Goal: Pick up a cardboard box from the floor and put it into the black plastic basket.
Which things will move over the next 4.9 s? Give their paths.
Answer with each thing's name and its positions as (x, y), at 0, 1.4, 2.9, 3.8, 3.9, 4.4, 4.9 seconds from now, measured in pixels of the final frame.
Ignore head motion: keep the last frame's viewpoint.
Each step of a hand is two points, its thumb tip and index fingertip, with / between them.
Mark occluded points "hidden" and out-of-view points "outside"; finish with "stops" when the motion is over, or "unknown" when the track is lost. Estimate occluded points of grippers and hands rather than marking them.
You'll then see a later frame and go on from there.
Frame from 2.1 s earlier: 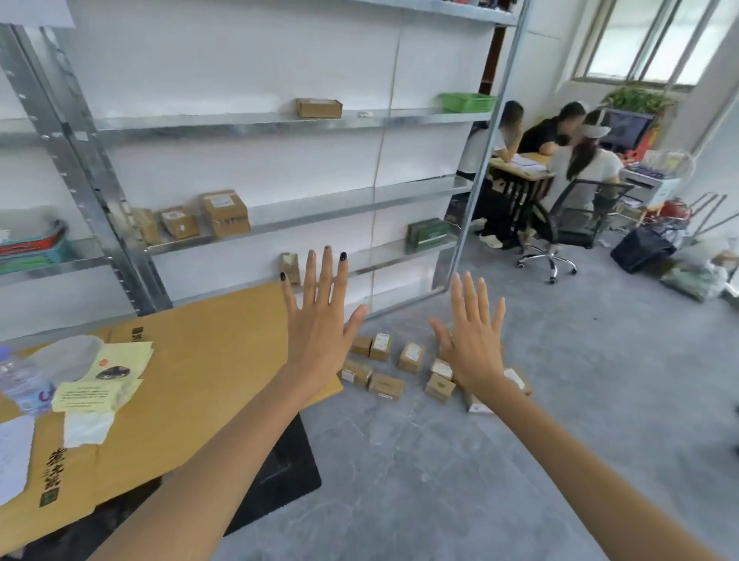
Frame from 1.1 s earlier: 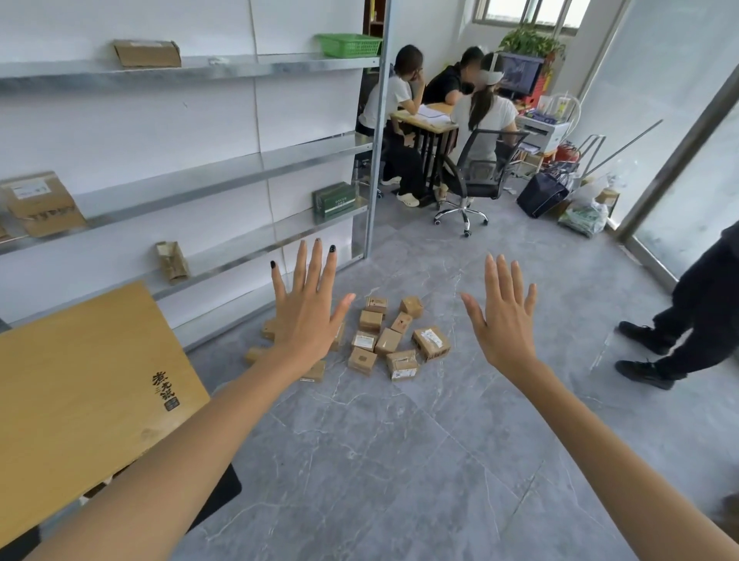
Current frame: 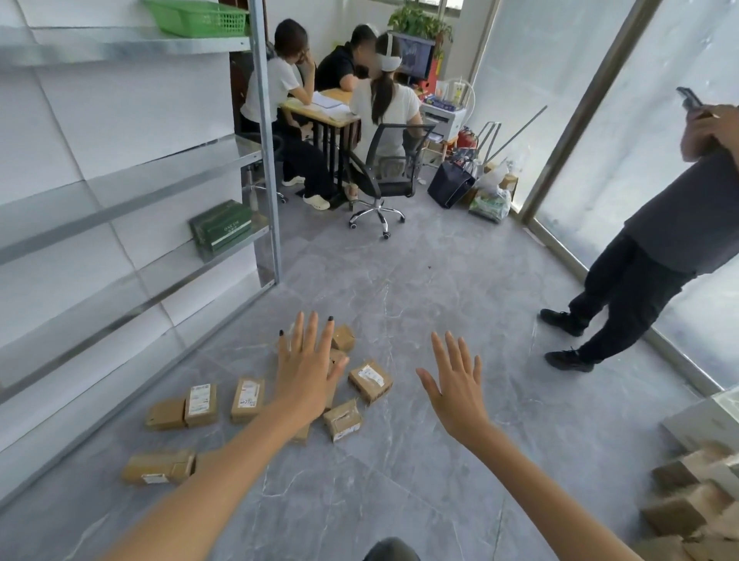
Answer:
flat cardboard box with torn label marked 50: (371, 379) (371, 379) (352, 134) (288, 269) (262, 314) (123, 553) outside
left hand: (344, 353)/(328, 314) (358, 367)/(360, 369) (344, 127)/(311, 122) (266, 296)/(250, 289) (236, 356)/(215, 347) outside outside
right hand: (422, 367)/(437, 331) (395, 357)/(395, 354) (385, 136)/(379, 127) (355, 259)/(322, 248) (337, 297)/(299, 283) (222, 491)/(185, 469) outside

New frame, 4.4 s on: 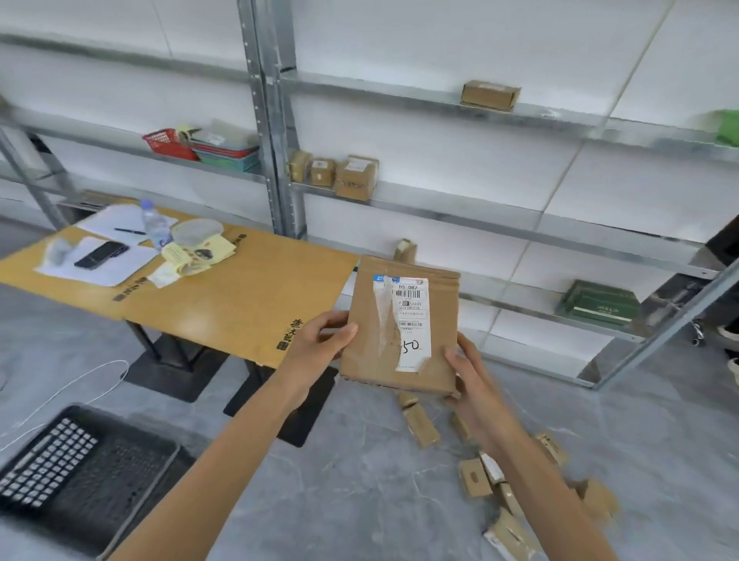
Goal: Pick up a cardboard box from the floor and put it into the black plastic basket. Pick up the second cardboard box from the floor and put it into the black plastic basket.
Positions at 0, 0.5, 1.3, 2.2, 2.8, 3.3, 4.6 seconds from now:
flat cardboard box with torn label marked 50: (402, 326) (281, 347) outside outside outside (55, 445) outside
left hand: (356, 322)/(357, 313) (233, 357)/(237, 344) outside outside outside (4, 442)/(25, 430) outside
right hand: (444, 350)/(442, 330) (323, 370)/(331, 339) outside/(36, 352) outside outside (48, 459)/(70, 457) outside/(1, 314)

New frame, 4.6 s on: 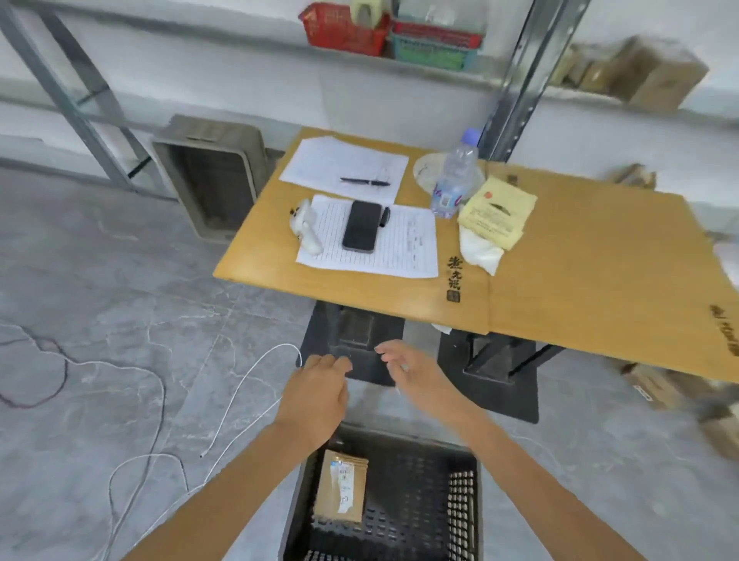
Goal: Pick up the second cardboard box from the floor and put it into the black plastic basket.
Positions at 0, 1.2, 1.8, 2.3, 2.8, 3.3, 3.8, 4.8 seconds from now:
cardboard box with label marked 100291: (702, 374) (702, 374) (702, 374) (702, 374) (702, 374) (702, 374) (702, 374) outside

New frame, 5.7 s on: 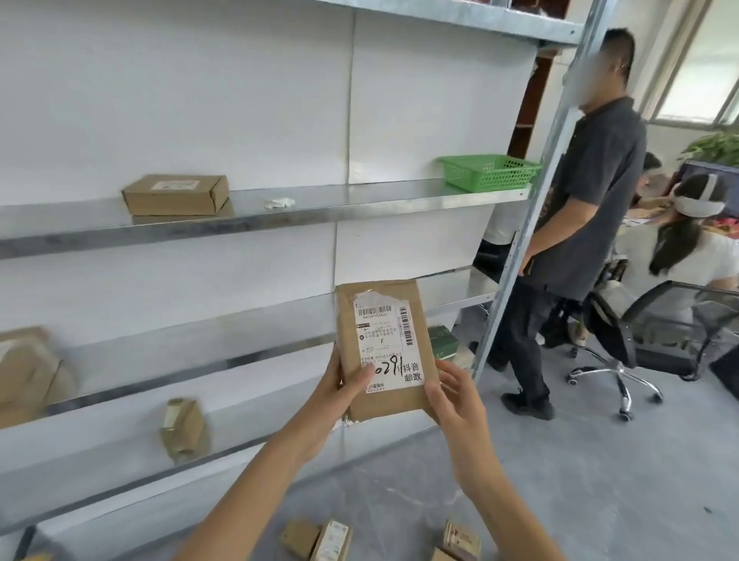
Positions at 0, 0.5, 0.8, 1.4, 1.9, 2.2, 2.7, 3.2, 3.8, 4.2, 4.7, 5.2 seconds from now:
cardboard box with label marked 100291: (386, 348) (350, 508) outside hidden hidden hidden hidden hidden hidden hidden hidden hidden
left hand: (381, 363)/(372, 334) outside/(322, 499) outside unknown
right hand: (426, 379)/(430, 361) (404, 554)/(393, 511) outside unknown

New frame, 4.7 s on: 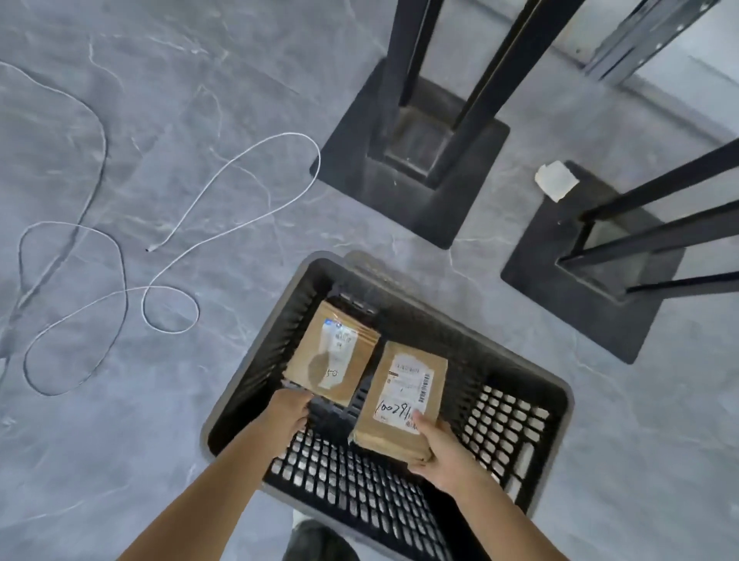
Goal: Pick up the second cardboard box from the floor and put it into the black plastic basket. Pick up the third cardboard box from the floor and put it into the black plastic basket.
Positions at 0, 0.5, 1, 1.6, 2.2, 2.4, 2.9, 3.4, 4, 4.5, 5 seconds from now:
flat cardboard box with torn label marked 50: (333, 353) (338, 333) (349, 344) (349, 344) hidden hidden hidden hidden hidden hidden hidden
cardboard box with label marked 100291: (402, 400) (392, 365) (408, 370) hidden hidden hidden hidden hidden hidden hidden hidden
left hand: (311, 399)/(309, 400) (324, 388)/(317, 363) (314, 376)/(321, 370) unknown
right hand: (409, 412)/(416, 414) (404, 391)/(417, 368) (404, 389)/(415, 364) unknown

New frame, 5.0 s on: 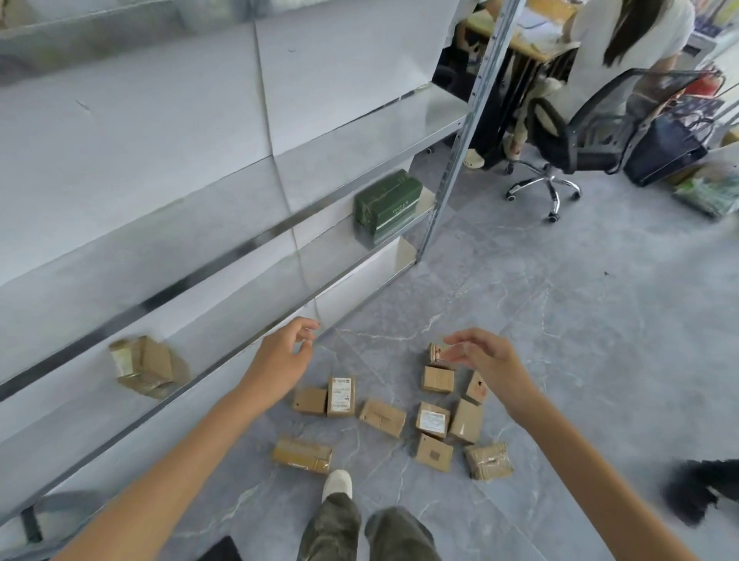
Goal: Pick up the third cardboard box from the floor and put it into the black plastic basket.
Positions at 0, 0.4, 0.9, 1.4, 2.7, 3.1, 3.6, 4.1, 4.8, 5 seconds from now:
cardboard box with large white barcode label: (341, 396) (341, 396) (341, 396) (352, 375) (378, 189) (453, 234) (391, 493) outside hidden hidden
left hand: (308, 339)/(321, 328) (315, 341)/(323, 333) (326, 405)/(330, 400) (333, 393)/(340, 386) (359, 200)/(321, 184) (459, 272)/(393, 283) outside unknown
right hand: (466, 346)/(447, 345) (427, 359)/(413, 358) (363, 404)/(361, 404) (367, 390)/(358, 379) (526, 96)/(487, 88) (497, 253)/(489, 184) outside/(430, 483) unknown

